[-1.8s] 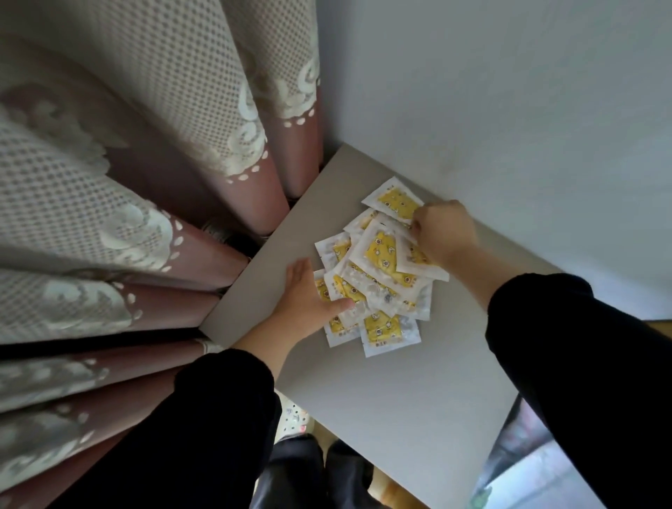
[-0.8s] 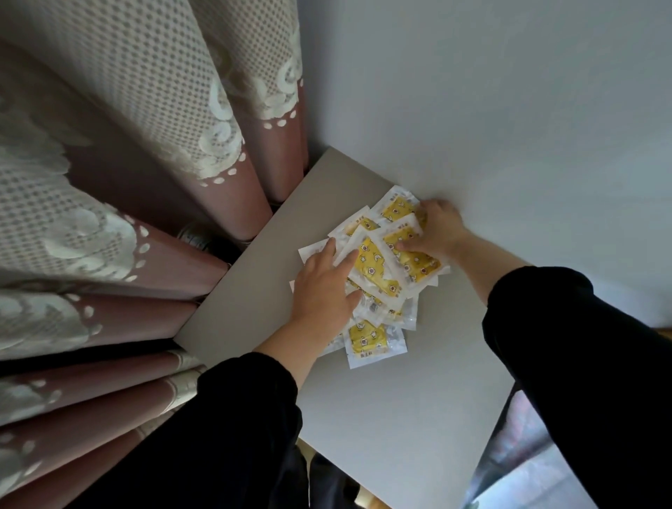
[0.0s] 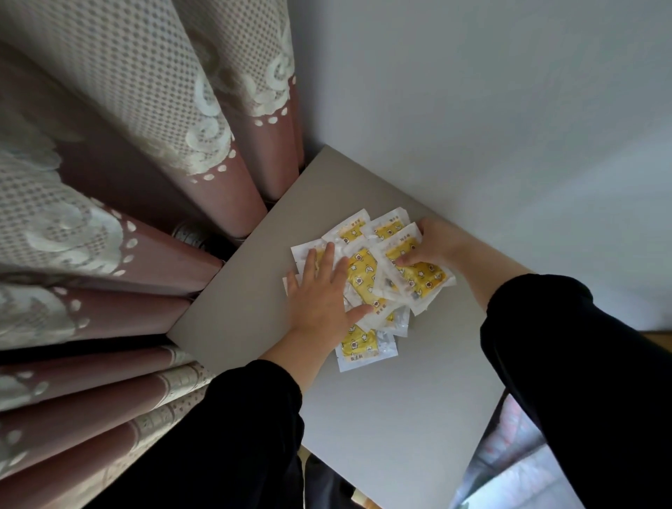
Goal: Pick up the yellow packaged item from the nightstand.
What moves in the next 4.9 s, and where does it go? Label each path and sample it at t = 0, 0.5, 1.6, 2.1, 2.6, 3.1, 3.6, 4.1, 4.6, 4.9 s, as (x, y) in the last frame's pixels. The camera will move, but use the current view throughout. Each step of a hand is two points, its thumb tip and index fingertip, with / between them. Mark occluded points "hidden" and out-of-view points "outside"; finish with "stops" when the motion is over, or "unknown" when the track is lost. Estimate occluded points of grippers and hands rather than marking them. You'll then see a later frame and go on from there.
bunch of yellow and white packets: (362, 278) (355, 293) (334, 301) (314, 305) (308, 311) (294, 320) (299, 324) (348, 299) (350, 298) (360, 295)
bunch of yellow and white packets: (416, 268) (406, 287) (411, 271) (424, 277) (382, 289) (375, 291) (420, 290) (432, 278) (407, 280) (408, 276)
left hand: (370, 302)/(345, 252) (376, 300)/(350, 252) (337, 295)/(339, 285) (311, 298)/(325, 285) (309, 305)/(317, 291) (297, 312)/(301, 302) (292, 324)/(291, 316) (344, 290)/(335, 271) (341, 296)/(341, 278) (354, 288)/(356, 271)
right hand: (395, 265)/(406, 235) (387, 281)/(404, 265) (425, 259)/(429, 270) (409, 279)/(423, 278) (381, 295)/(392, 290) (368, 293)/(384, 289) (413, 290)/(418, 283) (424, 277)/(431, 274) (400, 284)/(427, 257) (401, 281)/(421, 262)

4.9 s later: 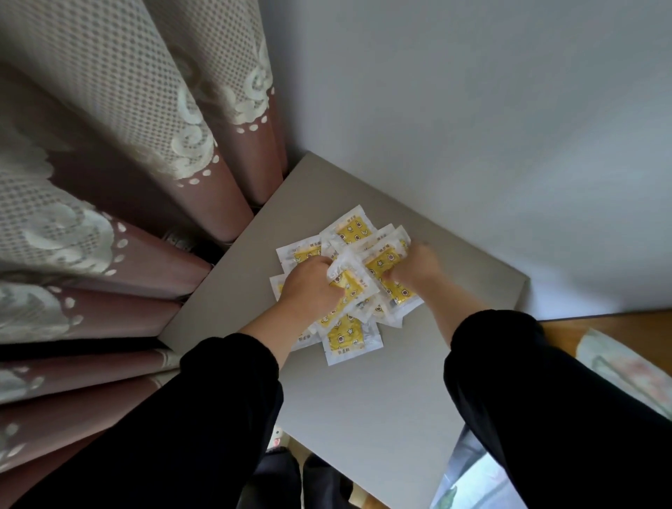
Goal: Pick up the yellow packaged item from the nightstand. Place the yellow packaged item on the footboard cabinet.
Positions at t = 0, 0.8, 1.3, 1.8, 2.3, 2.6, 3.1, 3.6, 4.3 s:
bunch of yellow and white packets: (343, 290) (347, 292) (343, 255) (349, 264) (353, 284) (341, 281) (365, 308) (322, 319) outside
bunch of yellow and white packets: (391, 272) (414, 261) (400, 259) (414, 294) (425, 318) (443, 308) (405, 301) (425, 329) outside
left hand: (338, 284)/(340, 269) (342, 285)/(334, 286) (349, 241)/(343, 248) (346, 257)/(357, 253) (351, 277)/(358, 271) (333, 272)/(342, 263) (363, 314)/(369, 289) (325, 321)/(330, 301) outside
right hand: (383, 277)/(402, 258) (401, 264)/(409, 254) (384, 265)/(378, 253) (406, 302)/(393, 282) (418, 329)/(406, 303) (429, 314)/(428, 297) (420, 320)/(419, 304) (404, 331)/(408, 309) outside

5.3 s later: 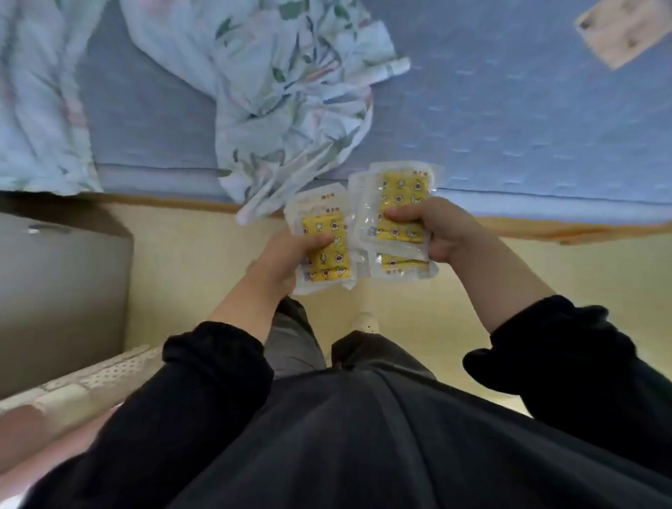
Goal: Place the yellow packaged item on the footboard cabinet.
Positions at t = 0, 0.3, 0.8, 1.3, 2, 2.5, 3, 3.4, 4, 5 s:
bunch of yellow and white packets: (323, 239) (519, 228) outside outside outside outside outside outside outside outside
bunch of yellow and white packets: (399, 218) (603, 263) outside outside outside outside outside outside outside outside
left hand: (332, 240)/(330, 225) (527, 233)/(532, 221) outside outside outside outside outside outside outside outside
right hand: (382, 218)/(379, 208) (586, 254)/(587, 243) outside outside outside outside outside outside outside outside

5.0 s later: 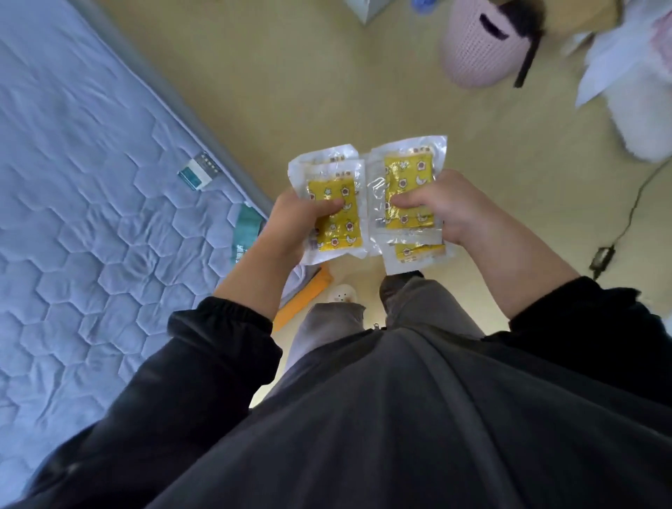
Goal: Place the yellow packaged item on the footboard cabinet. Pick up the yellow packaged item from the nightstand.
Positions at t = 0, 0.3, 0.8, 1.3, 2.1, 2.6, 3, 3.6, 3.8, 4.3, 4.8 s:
bunch of yellow and white packets: (332, 207) (278, 87) outside outside outside outside outside outside outside outside outside
bunch of yellow and white packets: (408, 202) (344, 63) outside outside outside outside outside outside outside outside outside
left hand: (342, 208)/(337, 195) (290, 85)/(281, 80) outside outside outside outside outside outside outside outside outside
right hand: (382, 204)/(387, 192) (314, 49)/(324, 57) outside outside outside outside outside outside outside outside outside

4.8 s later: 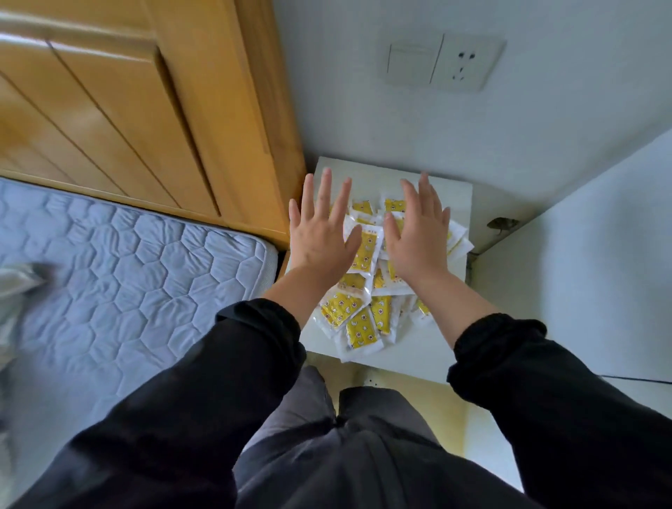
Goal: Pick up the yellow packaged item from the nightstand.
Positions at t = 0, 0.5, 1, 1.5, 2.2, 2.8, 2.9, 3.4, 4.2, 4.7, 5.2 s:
left hand: (359, 222)/(343, 178) (163, 239)/(92, 144) unknown
right hand: (389, 210)/(405, 181) (221, 218)/(234, 143) unknown

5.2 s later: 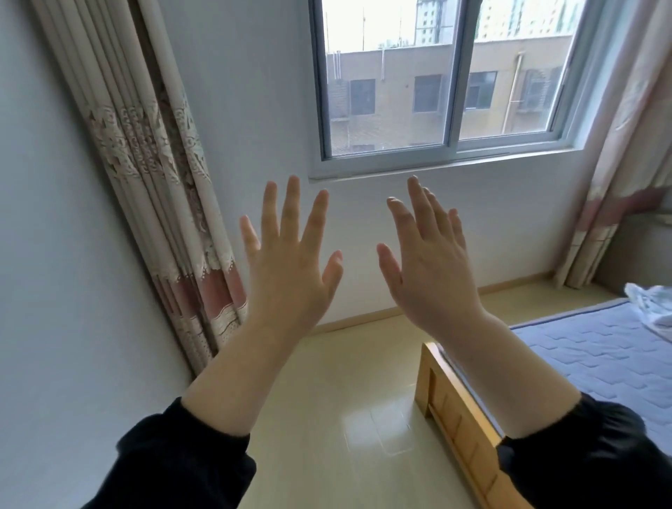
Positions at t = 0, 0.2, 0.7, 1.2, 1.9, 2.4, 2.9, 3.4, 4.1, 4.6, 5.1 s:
left hand: (337, 248)/(321, 192) (369, 216)/(359, 182) (380, 165)/(376, 145) (420, 142)/(422, 126) (521, 145)/(524, 132) (597, 143)/(603, 130) (657, 154)/(663, 142) outside outside/(671, 209) outside/(670, 219) (670, 219)/(669, 217)
right hand: (378, 241)/(392, 202) (389, 205)/(401, 182) (393, 159)/(403, 148) (430, 137)/(442, 129) (529, 142)/(542, 138) (608, 140)/(622, 136) outside outside outside outside outside

